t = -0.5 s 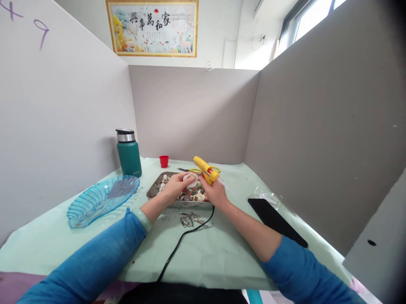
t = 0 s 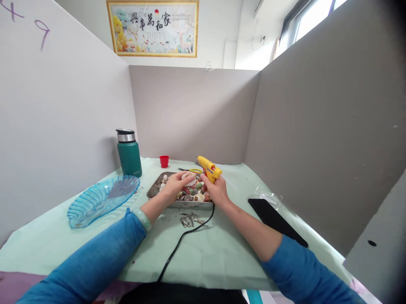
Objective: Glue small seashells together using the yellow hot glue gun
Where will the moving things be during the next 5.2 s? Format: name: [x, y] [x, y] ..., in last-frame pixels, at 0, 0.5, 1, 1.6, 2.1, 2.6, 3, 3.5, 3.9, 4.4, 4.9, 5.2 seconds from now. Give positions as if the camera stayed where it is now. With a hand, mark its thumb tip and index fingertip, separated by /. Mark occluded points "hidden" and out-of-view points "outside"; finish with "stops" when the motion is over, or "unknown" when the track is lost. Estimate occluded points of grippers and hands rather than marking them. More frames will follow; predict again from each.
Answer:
yellow hot glue gun: [210, 169] [209, 170] [206, 171] [200, 174] [200, 174] [200, 173] [200, 175] [199, 175] [200, 175] [207, 171] stops
cream-white glued seashell piece: [188, 178] [188, 178] [184, 177] [178, 172] [178, 172] [178, 173] [178, 173] [178, 173] [179, 173] [181, 173] [188, 178] [188, 178]
left hand: [196, 176]/[195, 178] [197, 178]/[196, 179] [193, 174]/[190, 175] [187, 171]/[184, 170] [187, 171]/[185, 171] [189, 171]/[186, 172] [189, 172]/[186, 173] [189, 172]/[185, 173] [190, 172]/[186, 173] [190, 172]/[187, 173] [196, 176]/[194, 177] [196, 176]/[194, 177]
right hand: [202, 175]/[201, 177] [201, 175]/[201, 177] [198, 178]/[198, 179] [194, 182]/[195, 183] [194, 182]/[195, 183] [194, 183]/[195, 184] [194, 183]/[195, 184] [194, 183]/[195, 184] [194, 183]/[196, 184] [198, 178]/[200, 180] stops

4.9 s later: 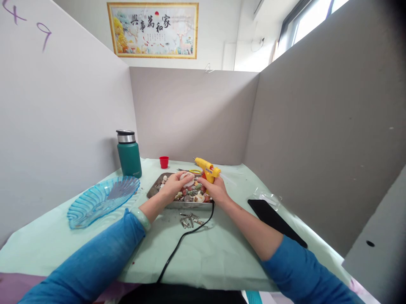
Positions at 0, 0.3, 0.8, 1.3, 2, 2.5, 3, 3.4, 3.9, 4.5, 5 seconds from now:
left hand: [196, 177]/[194, 178] [195, 177]/[193, 178] [194, 176]/[193, 178] [193, 177]/[192, 176] [194, 179]/[192, 177] [192, 179]/[190, 176] [189, 176]/[186, 175] [193, 178]/[190, 175] [185, 181]/[186, 176] [189, 181]/[188, 178] [191, 179]/[187, 176]

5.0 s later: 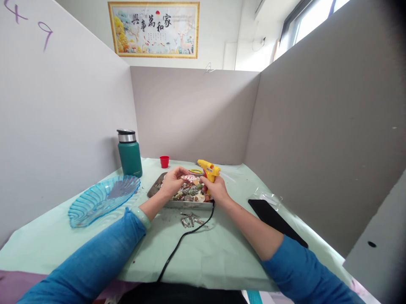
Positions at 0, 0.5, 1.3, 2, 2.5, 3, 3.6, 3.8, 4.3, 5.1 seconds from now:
cream-white glued seashell piece: [188, 178] [186, 174] [192, 178] [165, 161] [114, 192] stops
orange seashell: hidden hidden hidden [177, 180] [177, 180] [177, 180] [177, 177] [184, 174] [200, 177] [183, 179]
left hand: [191, 178]/[187, 175] [186, 174]/[185, 175] [192, 179]/[189, 177] [163, 162]/[162, 159] [130, 176]/[128, 174] [175, 183]/[182, 179] [172, 179]/[176, 180] [180, 173]/[184, 174] [196, 183]/[201, 183] [181, 176]/[184, 176]

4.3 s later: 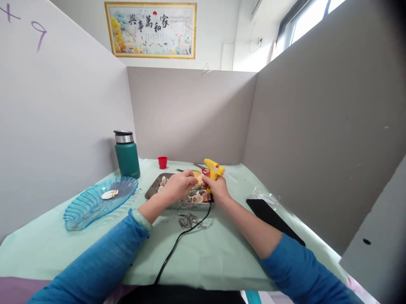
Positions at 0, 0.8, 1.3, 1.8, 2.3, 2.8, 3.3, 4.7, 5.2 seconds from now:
yellow hot glue gun: [214, 169] [209, 170] [209, 170] [212, 169] [215, 167] [214, 169] [212, 169] [206, 171] [201, 174]
orange seashell: [198, 177] [181, 179] [176, 180] [171, 182] [171, 182] [171, 182] hidden hidden hidden
pinkish-white scallop shell: [186, 181] [186, 181] [186, 181] [184, 177] [189, 178] [193, 179] [188, 177] [183, 174] [182, 173]
left hand: [194, 184]/[199, 183] [179, 176]/[182, 177] [179, 181]/[182, 179] [185, 180]/[187, 175] [193, 181]/[194, 177] [196, 178]/[198, 177] [192, 175]/[192, 175] [185, 174]/[187, 171] [184, 171]/[183, 171]
right hand: [202, 176]/[206, 174] [200, 181]/[202, 179] [199, 181]/[201, 178] [201, 179]/[204, 177] [203, 175]/[206, 173] [203, 178]/[205, 175] [202, 179]/[203, 178] [198, 178]/[199, 178] [193, 182]/[195, 182]

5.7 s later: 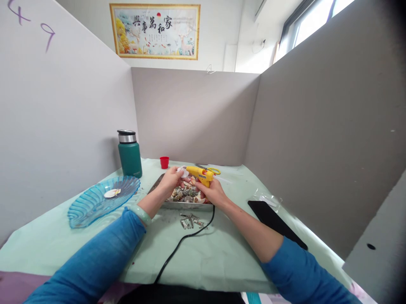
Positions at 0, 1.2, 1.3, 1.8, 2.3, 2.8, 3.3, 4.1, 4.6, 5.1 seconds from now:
yellow hot glue gun: [202, 175] [202, 175] [203, 174] [202, 174] [201, 175] [200, 176] [208, 170] [195, 180] [213, 168] [209, 168]
pinkish-white scallop shell: [183, 173] [183, 173] [184, 172] [184, 172] [183, 173] [183, 173] [180, 175] [183, 182] [187, 180] [189, 179]
left hand: [186, 171]/[184, 171] [187, 170]/[184, 171] [187, 170]/[184, 170] [185, 172]/[184, 171] [186, 172]/[185, 171] [186, 171]/[185, 171] [181, 177]/[182, 173] [185, 186]/[187, 183] [191, 185]/[190, 178] [196, 178]/[194, 178]
right hand: [194, 182]/[196, 183] [195, 183]/[196, 184] [196, 182]/[196, 183] [196, 182]/[196, 183] [195, 183]/[196, 184] [195, 184]/[195, 184] [203, 179]/[203, 175] [203, 193]/[199, 184] [200, 175]/[205, 171] [198, 175]/[203, 173]

